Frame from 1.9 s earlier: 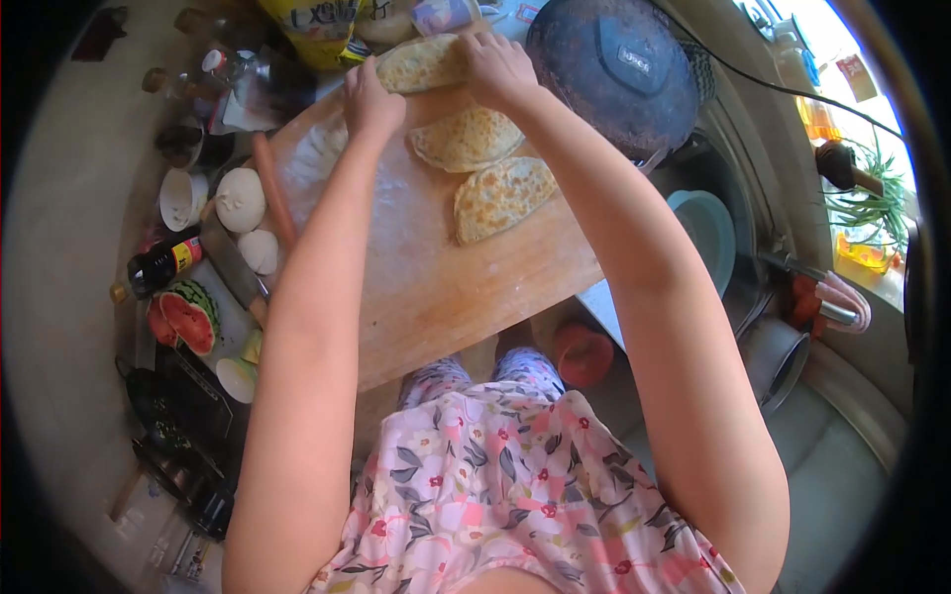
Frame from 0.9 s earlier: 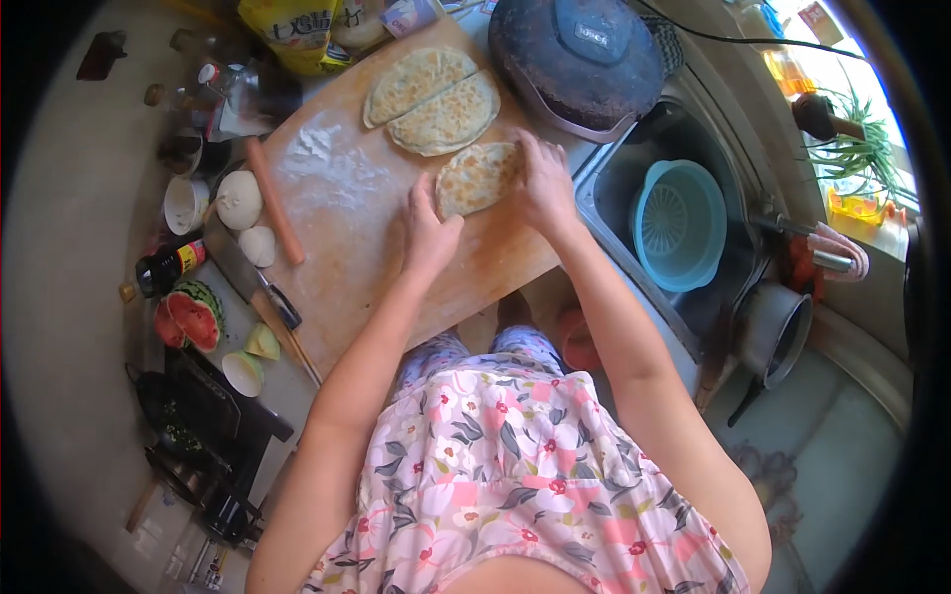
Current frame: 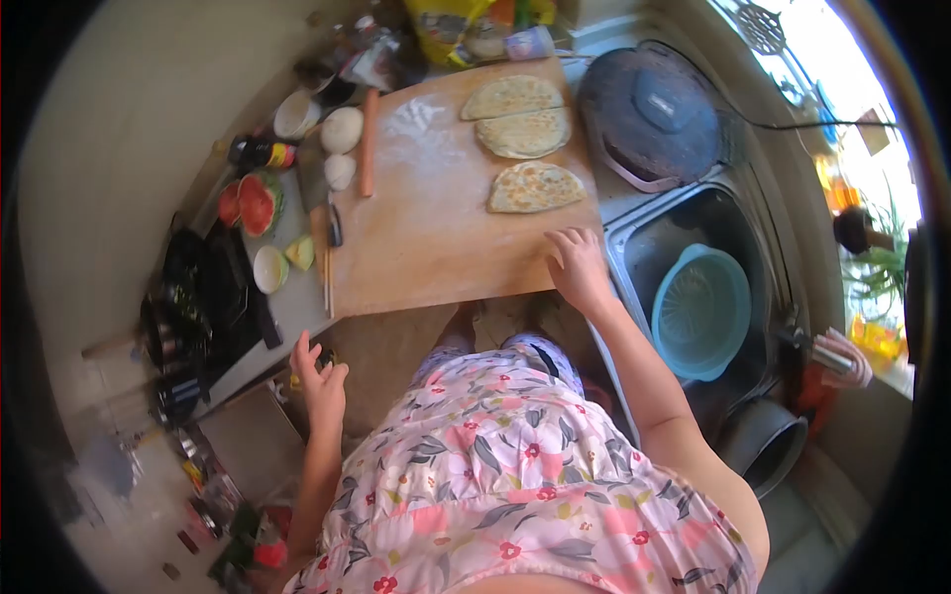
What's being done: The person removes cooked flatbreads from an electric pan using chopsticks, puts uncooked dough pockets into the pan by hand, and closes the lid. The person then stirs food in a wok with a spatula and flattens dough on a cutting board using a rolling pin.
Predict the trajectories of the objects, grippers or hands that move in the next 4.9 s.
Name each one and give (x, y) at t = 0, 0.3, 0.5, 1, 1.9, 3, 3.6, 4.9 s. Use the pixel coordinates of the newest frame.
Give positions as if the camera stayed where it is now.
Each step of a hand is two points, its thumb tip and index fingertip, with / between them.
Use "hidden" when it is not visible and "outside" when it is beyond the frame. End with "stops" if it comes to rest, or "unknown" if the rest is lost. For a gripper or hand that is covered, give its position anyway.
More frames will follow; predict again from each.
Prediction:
left hand: (341, 366)/(306, 328) (340, 328)/(330, 302) (362, 246)/(421, 227) (296, 310)/(316, 301) (301, 314)/(309, 305) (289, 345)/(295, 336) (291, 332)/(297, 323) (254, 324)/(243, 312)
right hand: (554, 255)/(552, 236) (464, 248)/(466, 210) (341, 323)/(320, 278) (497, 237)/(496, 207) (484, 252)/(482, 232) (402, 256)/(407, 250) (483, 302)/(489, 300) (578, 357)/(580, 344)

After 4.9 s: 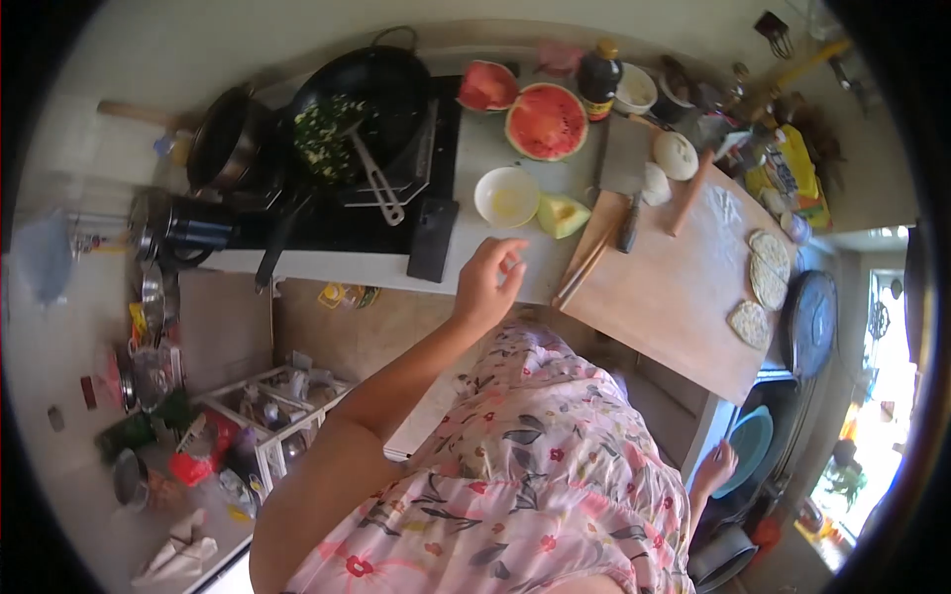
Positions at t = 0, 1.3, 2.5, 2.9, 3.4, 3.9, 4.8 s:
metal spatula: (373, 172) (329, 116) (331, 132) (345, 134) (335, 133) (336, 128) (338, 99)
left hand: (520, 267)/(523, 244) (273, 271)/(252, 248) (278, 263)/(267, 241) stops
right hand: (717, 449)/(723, 441) (340, 146)/(346, 126) (343, 155)/(348, 137) (388, 105)/(373, 103) (367, 123)/(359, 115) (363, 142)/(363, 127) (380, 105)/(352, 95)

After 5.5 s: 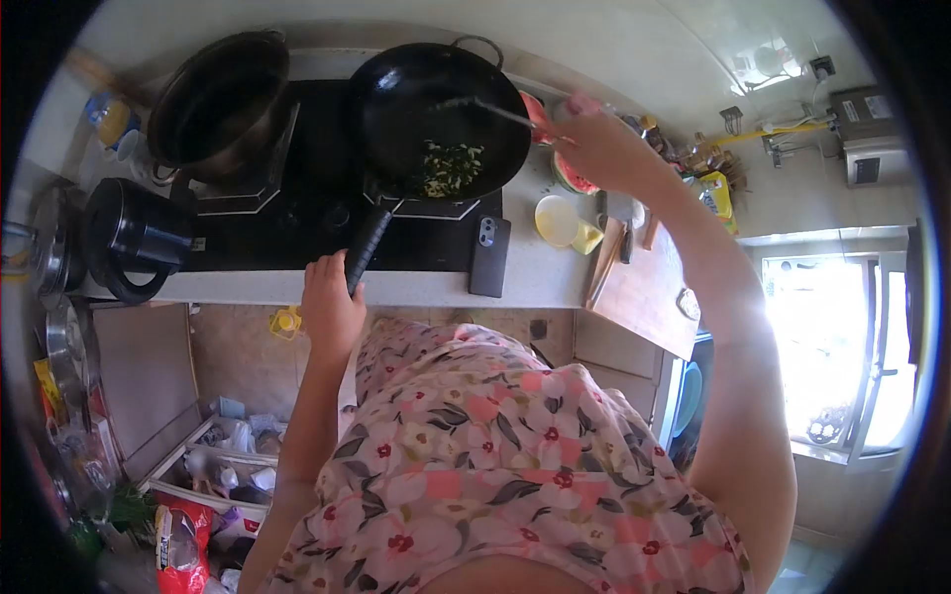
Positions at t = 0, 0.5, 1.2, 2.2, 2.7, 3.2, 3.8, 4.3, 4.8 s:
metal spatula: (502, 113) (492, 127) (468, 130) (480, 142) (483, 141) (506, 174) (488, 152) (399, 148) (237, 149)
left hand: (355, 285)/(344, 255) (357, 285)/(346, 254) (357, 286)/(346, 253) (357, 286)/(346, 253) (356, 285)/(346, 251) (357, 284)/(347, 252) (361, 285)/(348, 249) (367, 281)/(351, 237) (448, 284)/(459, 254)
right hand: (566, 151)/(544, 131) (530, 175)/(516, 149) (505, 168)/(494, 152) (523, 182)/(514, 169) (523, 183)/(518, 175) (539, 191)/(530, 179) (570, 162)/(546, 153) (458, 234)/(462, 189) (617, 230)/(623, 219)

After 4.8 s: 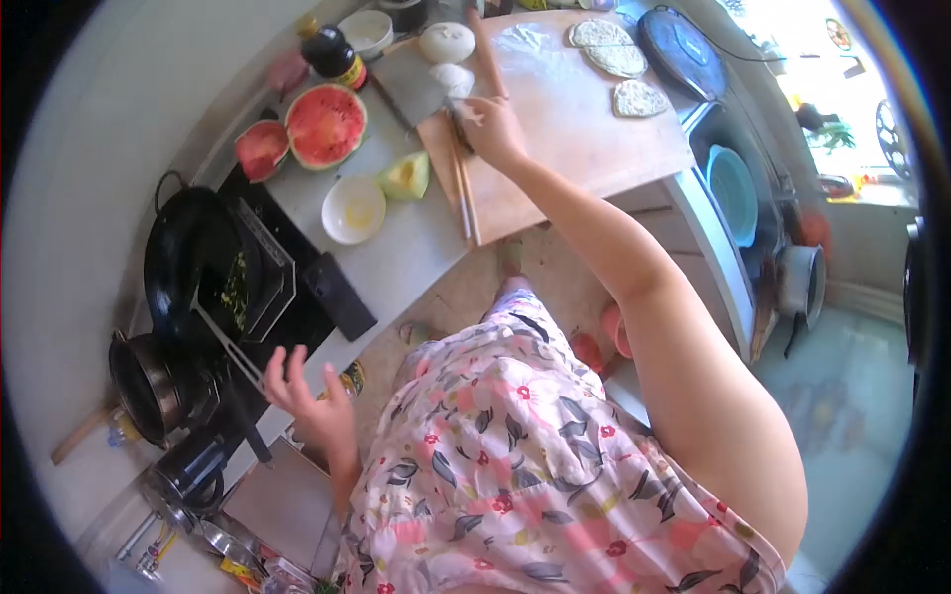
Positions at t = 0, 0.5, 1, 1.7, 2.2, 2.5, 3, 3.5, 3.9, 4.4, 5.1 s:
wooden rolling pin: (487, 56) (427, 105) (433, 78) (429, 90) stops
small white dough portion: (452, 80) (452, 80) (452, 80) (346, 66) (365, 83) (457, 114) (544, 143) (517, 168) (514, 130) (518, 139) (529, 133)
tiny scrap of dough: hidden hidden hidden (345, 175) (354, 152) hidden hidden hidden hidden hidden hidden
left hand: (322, 369)/(301, 350) (379, 219)/(369, 193) (391, 77)/(389, 69) (333, 167)/(342, 165) (367, 144)/(369, 130) (492, 177)/(481, 139) (479, 155)/(489, 154) (525, 188)/(515, 179) (526, 133)/(511, 127) (473, 138)/(489, 143) (498, 133)/(517, 145)
right hand: (464, 126)/(463, 106) (437, 146)/(444, 119) (444, 122)/(442, 93) (384, 121)/(375, 119) (433, 113)/(427, 125) (489, 159)/(474, 159) (509, 195)/(495, 182) (550, 204)/(547, 191) (543, 191)/(541, 178) (527, 212)/(510, 205) (523, 197)/(525, 191)

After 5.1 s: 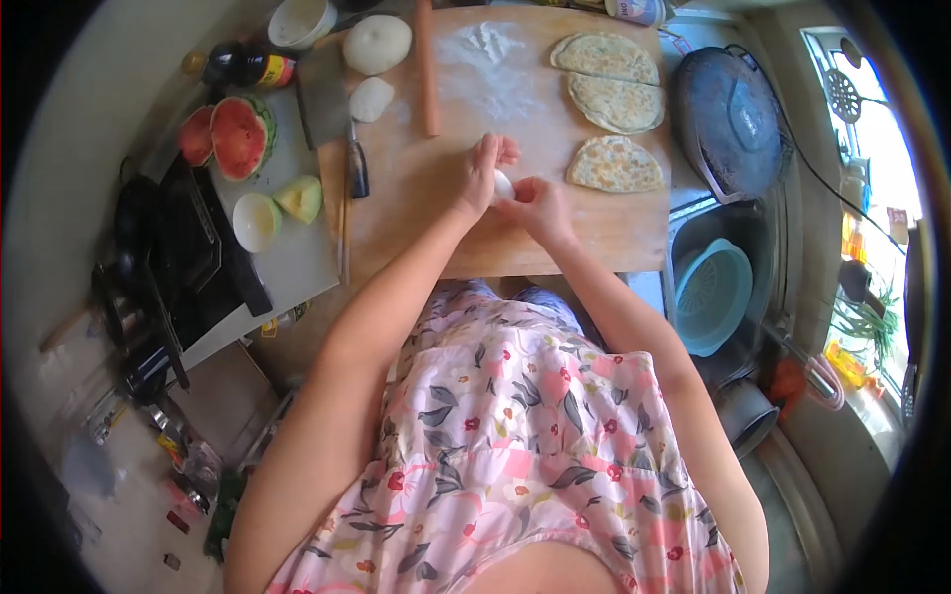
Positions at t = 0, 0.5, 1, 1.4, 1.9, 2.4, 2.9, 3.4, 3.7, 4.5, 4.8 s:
small white dough portion: (499, 186) (499, 204) (492, 178) (477, 191) (478, 168) (473, 175) (501, 106) (501, 113) (477, 171) (495, 169) (496, 172)
left hand: (489, 136)/(511, 146) (518, 167)/(509, 164) (471, 146)/(480, 145) (474, 168)/(475, 168) (492, 204)/(496, 166) (482, 196)/(483, 152) (513, 118)/(498, 96) (528, 117)/(512, 90) (499, 168)/(493, 130) (495, 185)/(489, 153) (506, 182)/(503, 141)
right hand: (503, 203)/(510, 194) (515, 228)/(513, 221) (501, 196)/(508, 186) (495, 208)/(491, 194) (533, 208)/(533, 183) (529, 227)/(525, 211) (536, 224)/(526, 212) (538, 222)/(527, 209) (538, 222)/(528, 208) (515, 182)/(510, 159) (523, 180)/(519, 155)

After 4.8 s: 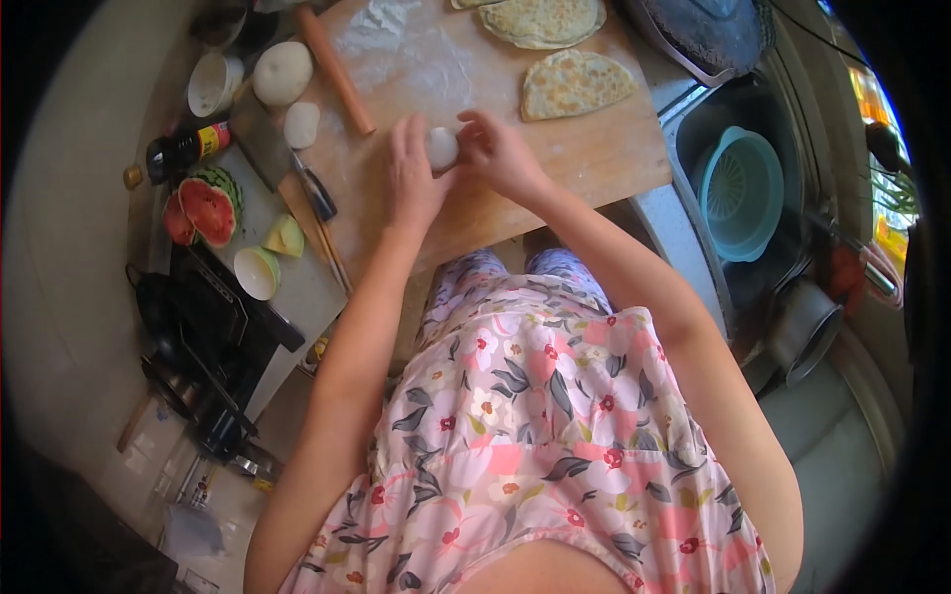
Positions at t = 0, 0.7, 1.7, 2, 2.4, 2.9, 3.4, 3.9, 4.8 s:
small white dough portion: (440, 147) (429, 151) (435, 26) (466, 56) (483, 88) (481, 176) (490, 152) (486, 154) (448, 142)
left hand: (455, 153)/(428, 115) (495, 141)/(455, 78) (387, 145)/(385, 128) (389, 153)/(378, 134) (411, 163)/(399, 140) (528, 165)/(518, 114) (532, 152)/(515, 93) (486, 164)/(463, 136) (510, 127)/(471, 64)
right hand: (474, 144)/(460, 119) (509, 172)/(502, 148) (432, 37)/(440, 4) (432, 54)/(425, 18) (453, 86)/(452, 41) (552, 161)/(553, 123) (577, 192)/(582, 157) (571, 189)/(570, 157) (539, 178)/(530, 149)

